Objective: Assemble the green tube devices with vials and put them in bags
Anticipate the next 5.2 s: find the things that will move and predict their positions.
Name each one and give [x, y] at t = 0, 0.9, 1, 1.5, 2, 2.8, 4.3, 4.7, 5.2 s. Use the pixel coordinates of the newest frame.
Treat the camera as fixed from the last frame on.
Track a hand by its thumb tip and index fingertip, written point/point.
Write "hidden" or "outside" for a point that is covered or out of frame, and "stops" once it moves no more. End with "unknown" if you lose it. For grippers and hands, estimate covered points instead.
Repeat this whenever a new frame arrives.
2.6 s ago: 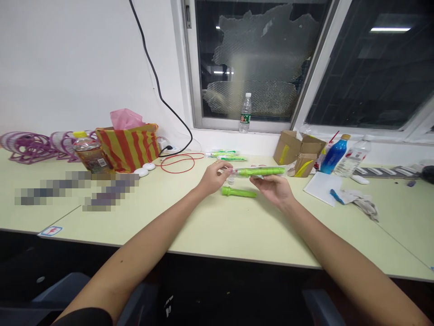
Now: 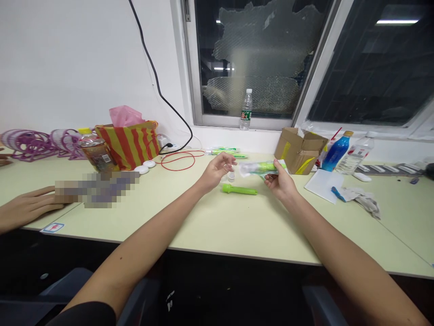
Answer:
green tube device: [264, 168] [268, 168] [267, 168] [263, 168] [240, 157] [234, 155] stops
clear plastic wrapper bag: [263, 168] [266, 168] [265, 168] [263, 168] [282, 162] [272, 165] [270, 175] [270, 175] [267, 160]
clear plastic cap: [244, 169] [243, 171] [242, 171] [238, 170] [216, 156] [210, 155] stops
left hand: [234, 166]/[231, 167] [232, 175]/[235, 175] [235, 174]/[237, 172] [238, 173]/[237, 170] [215, 153]/[213, 156] [209, 154]/[207, 155] stops
right hand: [273, 160]/[271, 166] [275, 160]/[272, 165] [275, 160]/[271, 165] [271, 162]/[267, 166] [290, 156]/[286, 161] [281, 166]/[285, 162] [252, 182]/[251, 172] [256, 183]/[253, 175] [262, 165]/[260, 158]

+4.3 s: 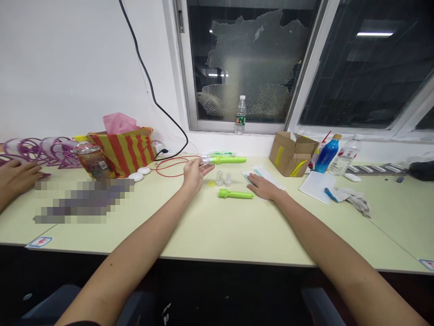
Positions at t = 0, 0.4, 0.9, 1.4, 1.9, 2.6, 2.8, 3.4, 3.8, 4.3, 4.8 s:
green tube device: [227, 159] [228, 160] [227, 159] [227, 161] [227, 161] [228, 162] [228, 162] [229, 162] [242, 177] [243, 181] [243, 181]
clear plastic wrapper bag: [266, 178] [266, 178] [262, 163] [261, 173] [266, 176] [272, 181] [268, 180] [263, 171] stops
clear bags with blue-green edge: [254, 180] [254, 180] [254, 180] [254, 180] [254, 180] [263, 180] [261, 177] [259, 172] stops
clear plastic cap: [204, 160] [205, 161] [204, 160] [204, 161] [205, 161] [206, 162] [206, 163] [206, 160] [226, 170] stops
left hand: [204, 161]/[202, 160] [204, 160]/[201, 160] [202, 159]/[200, 160] [202, 160]/[199, 160] [203, 160]/[200, 161] [204, 161]/[202, 161] [204, 161]/[201, 161] [204, 160]/[202, 161] [226, 166]/[223, 167] [232, 173]/[232, 166] [232, 171]/[230, 165]
right hand: [248, 185]/[248, 176] [252, 187]/[250, 178] [258, 168]/[255, 162] [256, 173]/[254, 167] [262, 176]/[263, 167] [261, 172]/[268, 165] [259, 183]/[268, 174] [257, 164]/[263, 158] [240, 183]/[244, 184] [239, 186]/[246, 189] [239, 185]/[247, 188]

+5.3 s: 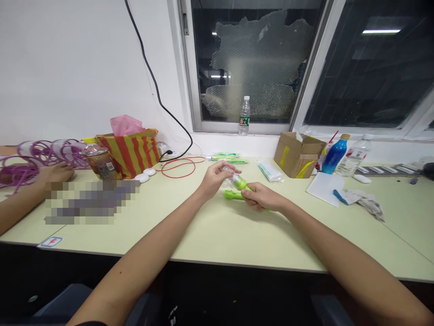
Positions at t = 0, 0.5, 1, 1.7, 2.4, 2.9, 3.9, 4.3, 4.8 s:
green tube device: [244, 187] [229, 192] [231, 192] [233, 191] [232, 196] [231, 190] [233, 194] [232, 191] [232, 198]
clear plastic cap: [230, 174] [218, 180] [219, 182] [222, 182] [220, 183] [221, 181] [223, 183] stops
left hand: [235, 172]/[236, 168] [220, 173]/[218, 170] [222, 172]/[219, 170] [225, 171]/[220, 173] [223, 172]/[221, 169] [224, 169]/[220, 169] [228, 165]/[222, 167] [226, 161]/[220, 169] [231, 165]/[226, 170]
right hand: [240, 191]/[248, 197] [221, 194]/[229, 202] [229, 197]/[232, 196] [233, 199]/[234, 196] [231, 208]/[230, 204] [239, 197]/[236, 189] [232, 206]/[230, 204] [239, 198]/[236, 193] [229, 216]/[225, 212]

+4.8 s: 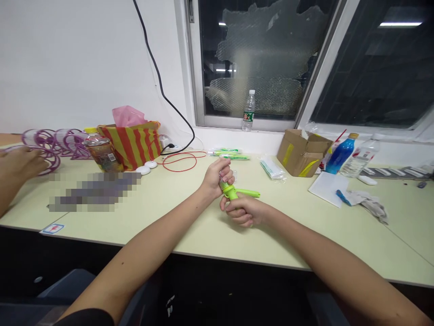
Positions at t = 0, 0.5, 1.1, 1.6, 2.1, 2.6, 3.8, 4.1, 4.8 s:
green tube device: [232, 194] [233, 189] [252, 178] [248, 181] [248, 182] [249, 181] [265, 171] stops
clear plastic cap: [223, 180] [225, 179] [240, 162] [236, 165] [232, 165] [220, 155] [207, 165] [210, 170] [225, 168]
small clear vial: hidden hidden [243, 164] [239, 168] [238, 169] [235, 167] [262, 152] stops
left hand: [232, 161]/[227, 166] [230, 161]/[223, 166] [237, 171]/[233, 156] [238, 171]/[233, 155] [235, 166]/[233, 162] [225, 155]/[222, 156] [208, 170]/[212, 159] [212, 175]/[214, 165] [220, 166]/[230, 163]
right hand: [228, 212]/[224, 208] [238, 197]/[237, 193] [252, 185]/[250, 186] [248, 189]/[245, 188] [248, 189]/[246, 189] [248, 188]/[246, 189] [259, 175]/[257, 175] stops

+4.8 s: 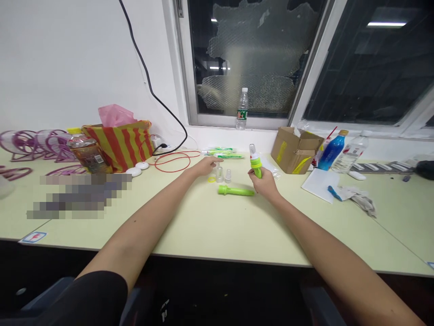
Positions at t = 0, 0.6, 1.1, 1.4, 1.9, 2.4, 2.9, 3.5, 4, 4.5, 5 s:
green tube device: [258, 170] [256, 171] [254, 172] [252, 173] [249, 176] [257, 170] [255, 171] [256, 170] [256, 170] [255, 171] [245, 180]
small clear vial: [253, 151] [250, 153] [247, 155] [244, 157] [238, 162] [229, 162] [231, 162] [229, 166] [228, 170] [228, 170] hidden
left hand: [214, 165]/[224, 162] [219, 166]/[227, 166] [218, 167]/[227, 166] [225, 155]/[229, 151] [238, 158]/[236, 154] [230, 157]/[231, 154] [230, 159]/[232, 156] [228, 165]/[231, 163] [226, 169]/[229, 166] [228, 161]/[231, 158] [240, 178]/[243, 168]
right hand: [251, 175]/[250, 175] [250, 176]/[248, 176] [249, 178]/[247, 178] [248, 179]/[245, 179] [247, 181]/[245, 182] [256, 177]/[255, 179] [255, 177]/[254, 179] [255, 177]/[256, 179] [255, 177]/[255, 179] [252, 178]/[252, 179] [241, 184]/[245, 187]

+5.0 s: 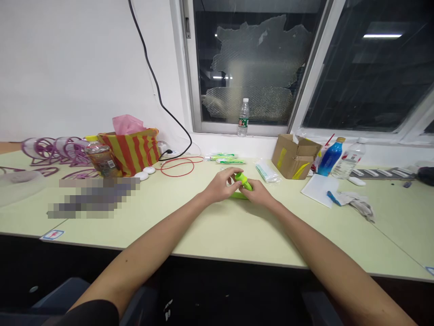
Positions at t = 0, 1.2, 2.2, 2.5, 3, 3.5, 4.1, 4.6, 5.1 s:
left hand: [241, 182]/[244, 173] [238, 182]/[242, 172] [236, 182]/[239, 178] [236, 183]/[242, 179] [235, 183]/[242, 180] [235, 183]/[241, 180] [236, 186]/[238, 183] [234, 184]/[237, 180] [235, 181]/[240, 175]

